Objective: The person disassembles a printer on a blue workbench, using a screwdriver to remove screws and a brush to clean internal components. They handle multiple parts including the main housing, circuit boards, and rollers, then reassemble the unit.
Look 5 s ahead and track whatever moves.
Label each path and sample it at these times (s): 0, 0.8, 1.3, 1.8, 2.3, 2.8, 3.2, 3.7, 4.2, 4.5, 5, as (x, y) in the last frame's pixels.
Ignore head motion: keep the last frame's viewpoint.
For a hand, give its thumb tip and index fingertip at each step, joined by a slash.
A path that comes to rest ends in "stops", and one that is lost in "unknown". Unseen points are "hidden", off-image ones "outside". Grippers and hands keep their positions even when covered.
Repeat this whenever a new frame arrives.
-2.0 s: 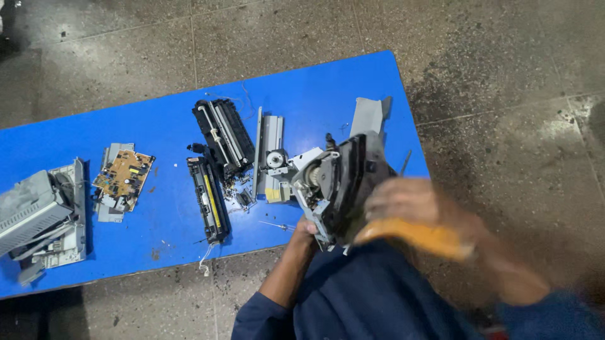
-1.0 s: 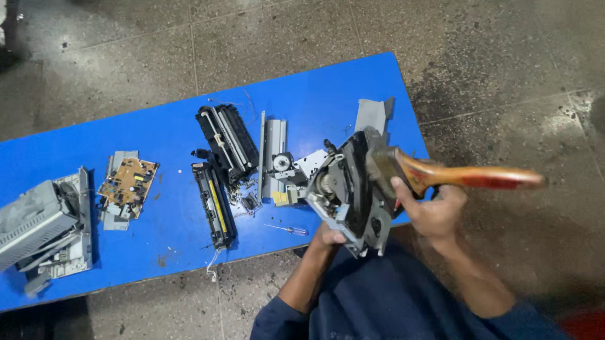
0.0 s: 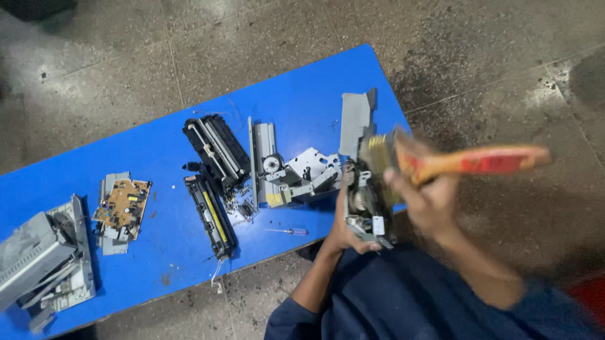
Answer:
orange-handled paintbrush: (446, 162) (442, 199) (446, 254) (420, 197) (412, 181) (410, 132) (455, 166) (400, 169) (389, 184) (399, 214) (404, 204)
perforated metal gear plate assembly: (367, 200) (371, 198) (362, 204) (363, 214) (336, 212) (341, 211) (343, 201) (356, 207) (337, 199) (347, 202) (352, 193)
left hand: (375, 249)/(347, 174) (370, 245)/(367, 188) (367, 249)/(356, 181) (356, 246)/(367, 191) (320, 232)/(340, 192) (311, 228)/(329, 192) (330, 238)/(343, 199) (357, 250)/(340, 181) (321, 233)/(338, 209) (333, 239)/(347, 211) (340, 225)/(352, 209)
right hand: (392, 182)/(400, 148) (389, 209)/(395, 182) (400, 240)/(404, 214) (374, 185)/(377, 165) (382, 164)/(380, 146) (378, 146)/(380, 128) (412, 164)/(415, 145) (376, 179)/(377, 157) (362, 194)/(357, 170) (363, 207)/(359, 186) (369, 207)/(363, 188)

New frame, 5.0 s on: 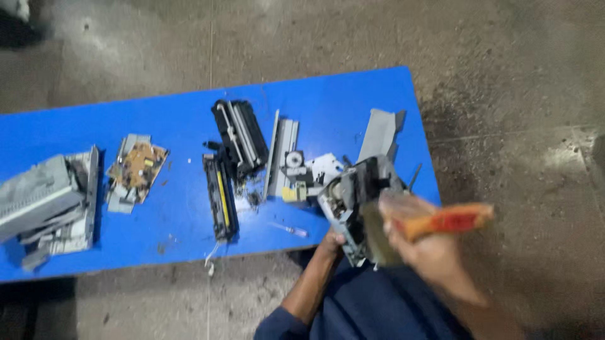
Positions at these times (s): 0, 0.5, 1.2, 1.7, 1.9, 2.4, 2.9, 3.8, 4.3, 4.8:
orange-handled paintbrush: (421, 225) (454, 228) (452, 185) (404, 160) (396, 157) (392, 160) (392, 160) hidden hidden hidden
perforated metal gear plate assembly: (361, 206) (367, 211) (346, 228) (306, 249) (308, 242) (274, 247) (294, 180) (366, 160) (352, 152) (352, 148)
metal printer chassis with motor: (308, 175) (308, 175) (308, 175) (308, 175) (308, 175) (308, 175) (308, 175) (285, 150) hidden hidden
left hand: (344, 235)/(358, 221) (351, 251)/(368, 217) (309, 246)/(327, 212) (301, 278)/(301, 235) (303, 280)/(297, 237) (286, 297)/(273, 255) (322, 220)/(238, 164) (279, 169)/(281, 157) (299, 176)/(300, 168) (301, 174)/(300, 165)
right hand: (386, 221)/(384, 201) (408, 234)/(406, 212) (436, 183)/(437, 179) (399, 157)/(404, 147) (392, 166)/(397, 150) (356, 284)/(341, 214) (329, 226)/(328, 194) (418, 159)/(403, 145) (399, 157)/(389, 133) (395, 154)/(385, 130)

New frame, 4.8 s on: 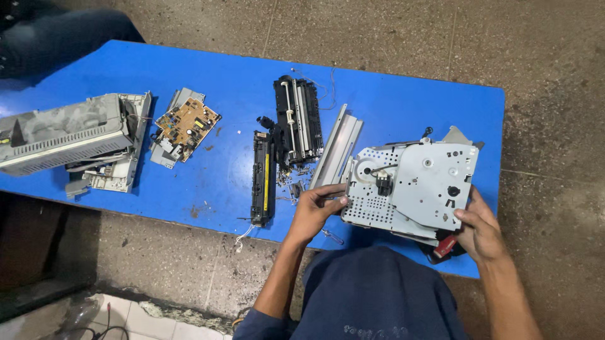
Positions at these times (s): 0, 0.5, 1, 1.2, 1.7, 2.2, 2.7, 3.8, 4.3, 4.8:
perforated metal gear plate assembly: (410, 189) (411, 190) (408, 187) (419, 183) (401, 200) (414, 194) (407, 193) (408, 191) (402, 192) (404, 193)
metal printer chassis with motor: hidden hidden (350, 209) (367, 208) (359, 204) (351, 200) hidden hidden hidden hidden
left hand: (346, 201)/(347, 187) (347, 202)/(348, 185) (346, 189)/(349, 175) (348, 188)/(349, 176) (346, 190)/(347, 177) (350, 187)/(350, 176) (347, 188)/(351, 176) (356, 207)/(352, 187) (352, 211)/(346, 189) (353, 216)/(346, 191)
right hand: (458, 214)/(453, 178) (459, 215)/(455, 180) (461, 213)/(451, 184) (476, 207)/(459, 189) (457, 222)/(443, 192) (464, 219)/(457, 186) (459, 219)/(452, 190) (445, 220)/(450, 184) (440, 221)/(457, 186) (436, 229)/(464, 186)

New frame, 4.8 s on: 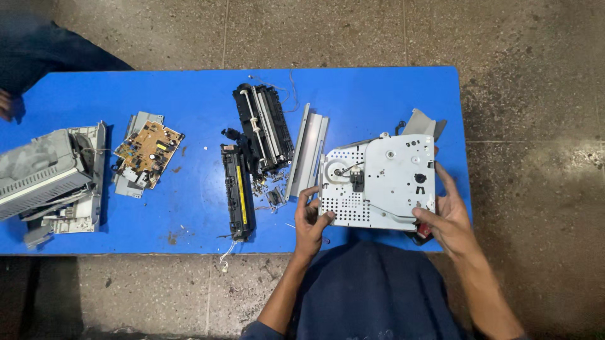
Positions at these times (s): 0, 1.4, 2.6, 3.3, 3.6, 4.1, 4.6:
perforated metal gear plate assembly: (378, 182) (379, 177) (383, 179) (385, 179) (387, 175) stops
left hand: (332, 213)/(322, 190) (332, 205)/(335, 194) (334, 213)/(335, 204) (334, 213)/(320, 185) (336, 208)/(323, 182) stops
right hand: (414, 212)/(434, 165) (402, 234)/(421, 174) (397, 226)/(411, 198) (407, 218)/(416, 200) (407, 212)/(415, 197) (409, 215)/(418, 201) (410, 218)/(420, 202)

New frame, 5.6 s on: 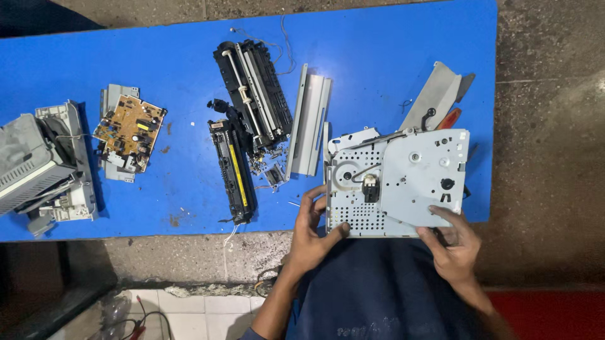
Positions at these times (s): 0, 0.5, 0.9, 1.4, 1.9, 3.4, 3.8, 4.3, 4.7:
left hand: (348, 223)/(330, 185) (333, 188)/(326, 172) (333, 195)/(325, 169) (336, 183)/(327, 167) (337, 186)/(327, 168) (339, 186)/(329, 169) (337, 188)/(326, 171) (340, 189)/(327, 172) (326, 186)/(327, 172)
right hand: (424, 227)/(432, 208) (427, 227)/(435, 206) (425, 227)/(432, 207) (425, 221)/(432, 206) (428, 226)/(435, 209) (430, 224)/(456, 187) (435, 185)/(448, 153) (437, 185)/(458, 147) (437, 182)/(459, 144)

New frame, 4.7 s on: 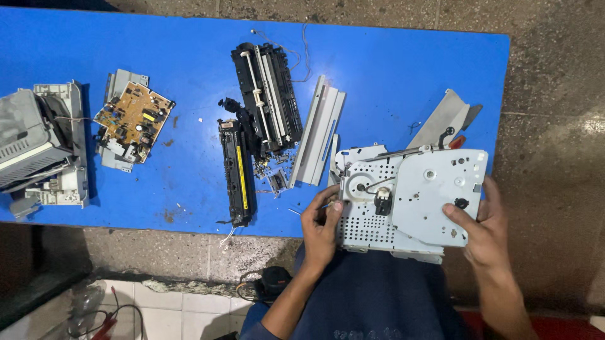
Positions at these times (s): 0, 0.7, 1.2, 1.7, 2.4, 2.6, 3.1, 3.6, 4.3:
perforated metal gear plate assembly: (412, 200) (525, 181) (412, 199) (405, 202) (406, 199) (407, 197) (420, 203) (414, 202) (412, 200)
metal printer chassis with motor: (359, 157) (373, 208) (348, 199) (343, 190) (341, 190) (339, 187) (342, 186) (342, 177) (341, 176)
left hand: (339, 203)/(340, 188) (334, 209)/(335, 187) (328, 210)/(334, 187) (322, 207)/(334, 185) (319, 205)/(334, 182) (319, 207)/(334, 183) (326, 206)/(337, 184) (340, 208)/(342, 188) (335, 201)/(343, 187)
right hand: (448, 208)/(471, 173) (503, 204)/(507, 170) (450, 204)/(459, 170) (443, 206)/(456, 172) (444, 207)/(455, 169) (440, 204)/(458, 170) (456, 212)/(483, 177) (454, 209)/(477, 176) (451, 208)/(470, 177)

